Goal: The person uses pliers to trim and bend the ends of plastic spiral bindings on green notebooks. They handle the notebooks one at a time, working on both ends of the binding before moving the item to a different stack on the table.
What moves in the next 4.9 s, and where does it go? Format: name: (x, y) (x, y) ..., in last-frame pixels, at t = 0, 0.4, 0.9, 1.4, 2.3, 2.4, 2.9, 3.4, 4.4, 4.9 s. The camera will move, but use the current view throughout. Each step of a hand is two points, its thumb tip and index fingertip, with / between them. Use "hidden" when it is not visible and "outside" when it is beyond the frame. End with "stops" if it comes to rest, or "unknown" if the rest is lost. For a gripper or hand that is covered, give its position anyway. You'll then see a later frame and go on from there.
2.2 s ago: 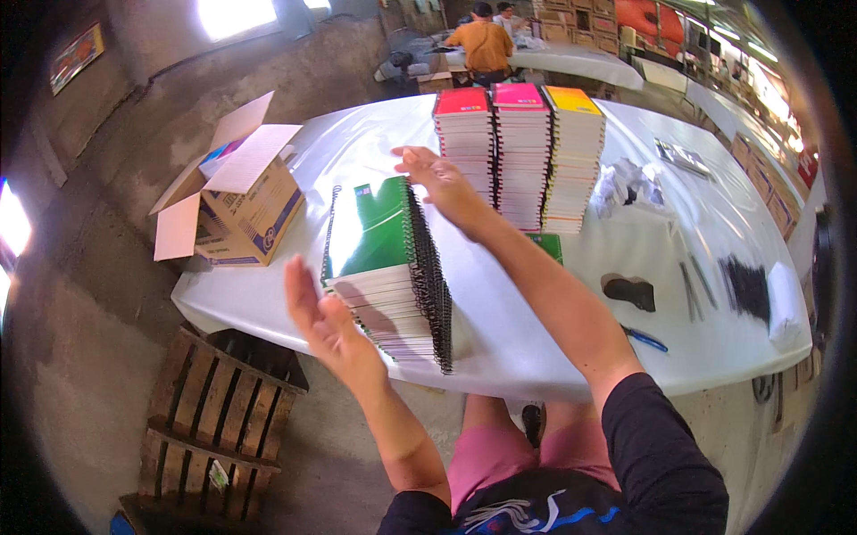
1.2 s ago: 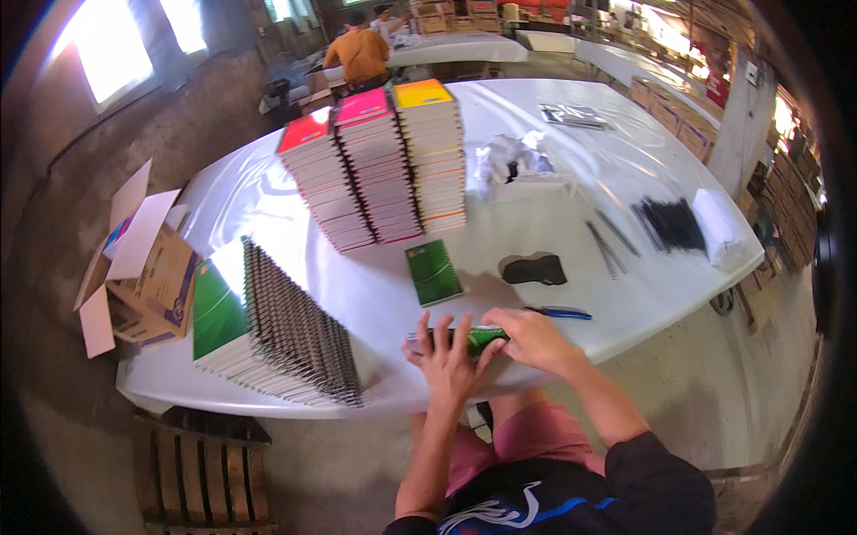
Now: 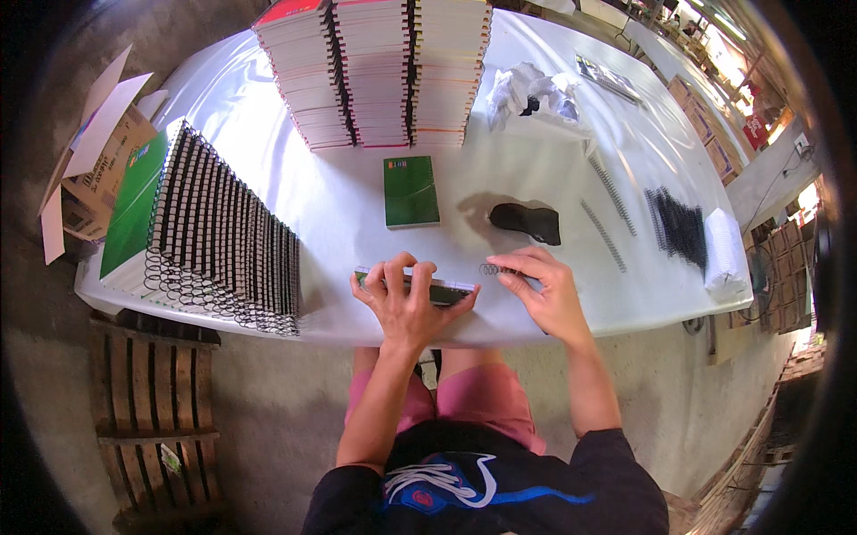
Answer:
green notebook: (416, 288) (415, 278) (415, 281) (426, 292) (427, 281) (427, 282) (434, 281) (439, 284) (406, 257) (401, 249)
black spiral coil: (509, 272) (500, 287) (495, 288) (501, 298) (459, 286) (479, 290) (468, 281) (454, 280) (421, 246) (424, 234)
black rubber pad: (525, 222) (525, 222) (525, 222) (536, 239) (503, 285) (469, 251) (472, 251) (417, 244) (526, 214) (526, 214)
blue-handled pliers: (536, 249) (536, 249) (536, 249) (536, 249) (536, 249) (536, 249) (536, 249) (536, 249) (441, 311) (429, 338)
left hand: (465, 281)/(429, 275) (471, 283)/(437, 261) (480, 287)/(438, 265) (470, 303)/(421, 281) (466, 301)/(423, 276) (464, 299)/(421, 271) (460, 292)/(396, 244) (457, 297)/(394, 247) (412, 285)/(393, 265) (411, 282)/(395, 273)
right hand: (502, 279)/(493, 259) (491, 300)/(482, 283) (490, 283)/(475, 269) (531, 252)/(514, 233) (484, 265)/(464, 255) (482, 260)/(463, 253) (459, 255)/(442, 246) (439, 249)/(425, 237) (438, 338)/(436, 299) (448, 342)/(438, 308)

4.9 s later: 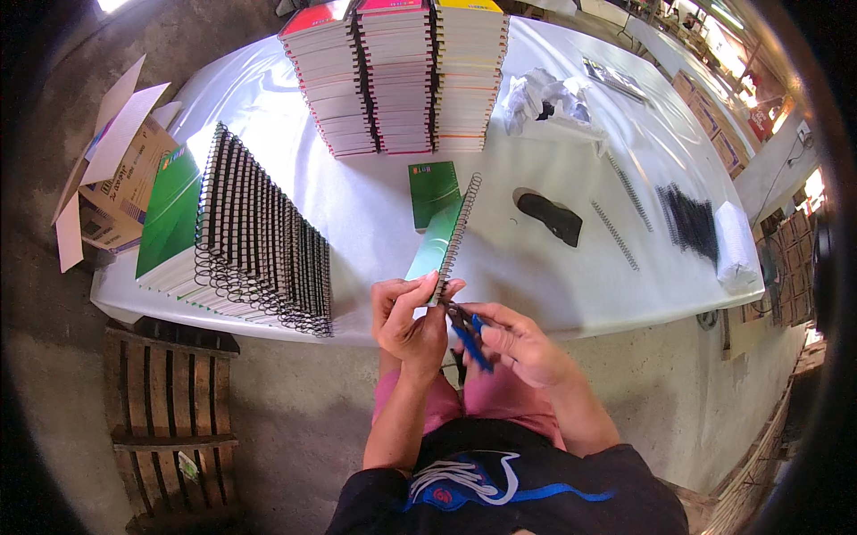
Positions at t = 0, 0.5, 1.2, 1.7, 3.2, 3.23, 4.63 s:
green notebook: (438, 249) (473, 296) (173, 191) (170, 201) stops
green notebook: (433, 191) (433, 191) (433, 191) (433, 191) (451, 258) (453, 257) (462, 277)
black spiral coil: (459, 234) (494, 275) (205, 183) stops
black spiral coil: (615, 234) (615, 234) (615, 234) (615, 234) (603, 209) (603, 210) (537, 295)
blue-handled pliers: (467, 332) (518, 299) (576, 258) stops
left hand: (444, 281)/(431, 273) (426, 330)/(357, 328) (157, 248)/(131, 238) (143, 332)/(113, 307) (496, 267)/(468, 252) (496, 267)/(469, 252) (493, 289)/(458, 265)
right hand: (482, 336)/(470, 305) (549, 280)/(553, 217) (185, 118)/(203, 121) (266, 89)/(272, 94) (605, 221)/(609, 208) (607, 225)/(608, 213) (537, 232)/(526, 207)

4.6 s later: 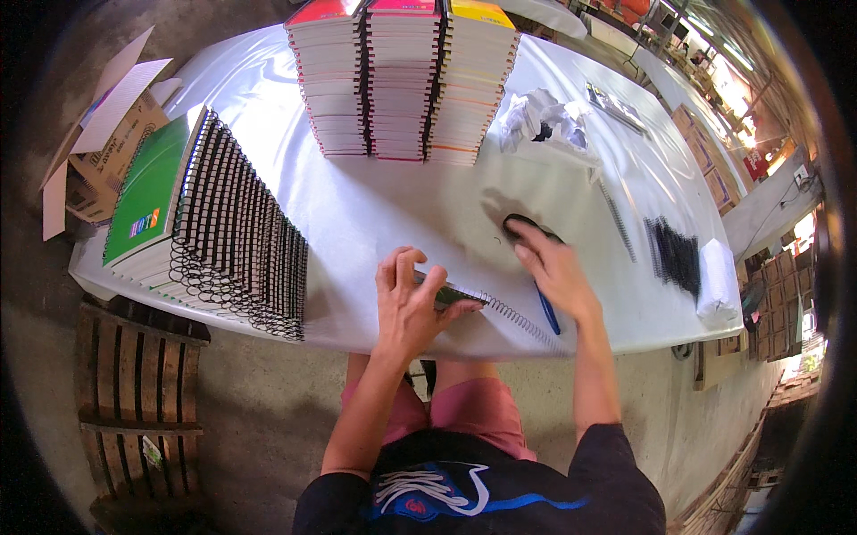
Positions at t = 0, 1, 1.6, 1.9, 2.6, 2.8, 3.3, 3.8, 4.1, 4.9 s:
green notebook: (442, 292) (445, 291) (450, 288) (450, 287) (444, 299) (436, 265) (426, 271) (398, 262) (390, 257) (424, 269)
black spiral coil: (517, 318) (509, 307) (496, 294) (471, 285) (461, 286) (443, 254) (435, 263) (420, 255) (414, 250) (428, 243)
black rubber pad: (532, 231) (489, 266) (466, 270) (463, 240) (569, 235) (571, 252) stops
blue-handled pliers: (548, 305) (548, 305) (548, 305) (548, 305) (548, 305) (548, 305) (536, 300) (409, 398) (387, 449) (540, 321)
left hand: (472, 306)/(439, 279) (470, 309)/(436, 283) (468, 295)/(415, 249) (466, 292)/(405, 243) (422, 268)/(412, 272) (420, 279)/(408, 268) (420, 283)/(404, 277) (415, 294)/(397, 285) (412, 294)/(396, 289) (384, 287)/(337, 266)
right hand: (523, 254)/(515, 227) (506, 276)/(487, 265) (475, 274)/(457, 258) (466, 251)/(452, 237) (586, 254)/(589, 226) (554, 277)/(582, 251) (535, 318)/(551, 278) (455, 351)/(447, 313) (451, 354)/(445, 314) (526, 307)/(541, 282)

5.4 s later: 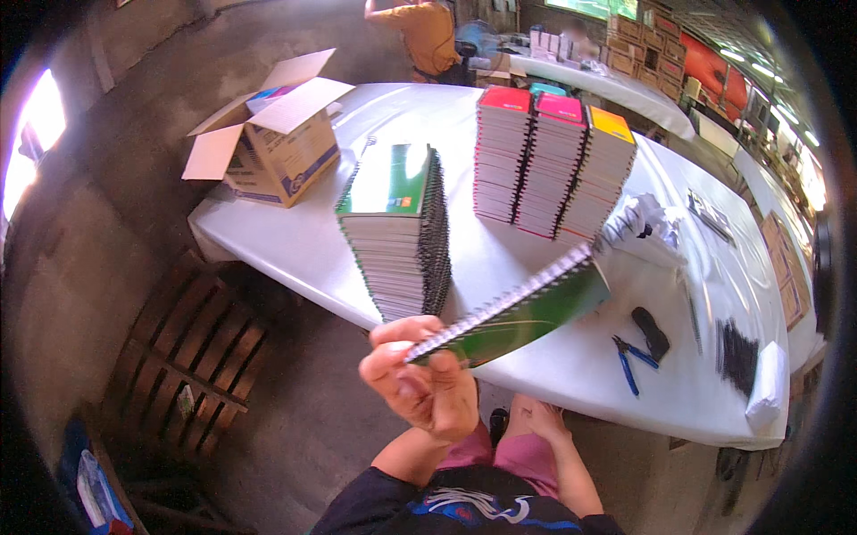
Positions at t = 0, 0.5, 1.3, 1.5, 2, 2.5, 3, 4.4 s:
green notebook: (520, 316) (429, 343) (405, 169) (402, 167) (399, 171) (398, 176) (400, 187) (416, 180)
black spiral coil: (525, 290) (487, 320) (457, 179) (457, 179) (450, 181) (438, 182) (428, 203) (435, 194)
stack of green spiral notebooks: (398, 230) (398, 230) (398, 230) (398, 230) (398, 230) (407, 235) (412, 247) (423, 244)
left hand: (445, 361)/(394, 339) (439, 328)/(417, 293) (369, 199)/(366, 171) (360, 202)/(361, 172) (338, 212)/(340, 174) (413, 333)/(381, 301) (394, 336)/(392, 313) (378, 311)/(380, 288)
right hand: (524, 403)/(525, 391) (558, 440)/(537, 408) (425, 133)/(444, 122) (426, 114)/(425, 125) (446, 118)/(422, 125) (456, 285)/(446, 257) (467, 316)/(471, 297) (475, 332)/(490, 278)

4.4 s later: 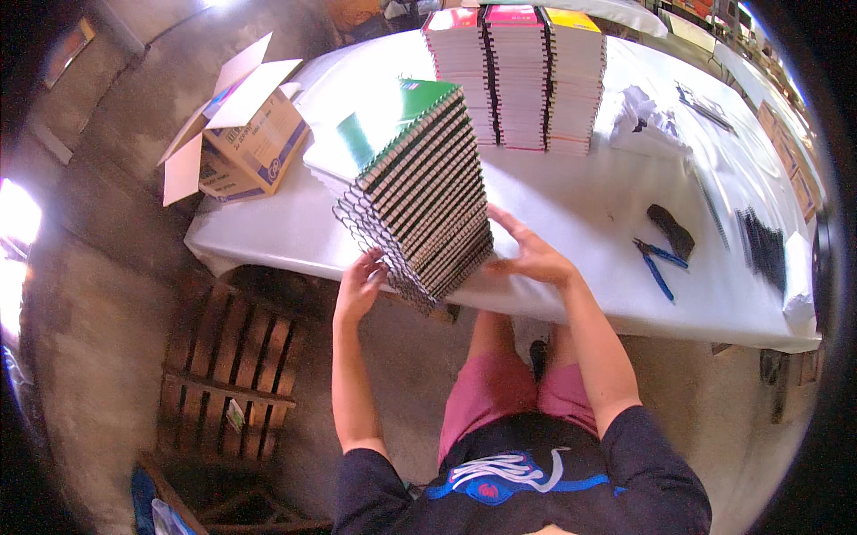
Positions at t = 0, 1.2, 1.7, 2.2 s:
green notebook: (379, 130) (344, 122) (336, 115) (322, 122)
black spiral coil: (403, 138) (357, 136) (348, 128) (344, 129)
stack of green spiral notebooks: (407, 191) (393, 194) (390, 187) (385, 193)
left hand: (383, 272)/(380, 248) (346, 230)/(371, 211) (370, 224)/(387, 212) (309, 267)/(352, 233)
right hand: (482, 265)/(484, 206) (441, 295)/(498, 199) (446, 289)/(488, 197) (517, 265)/(553, 196)

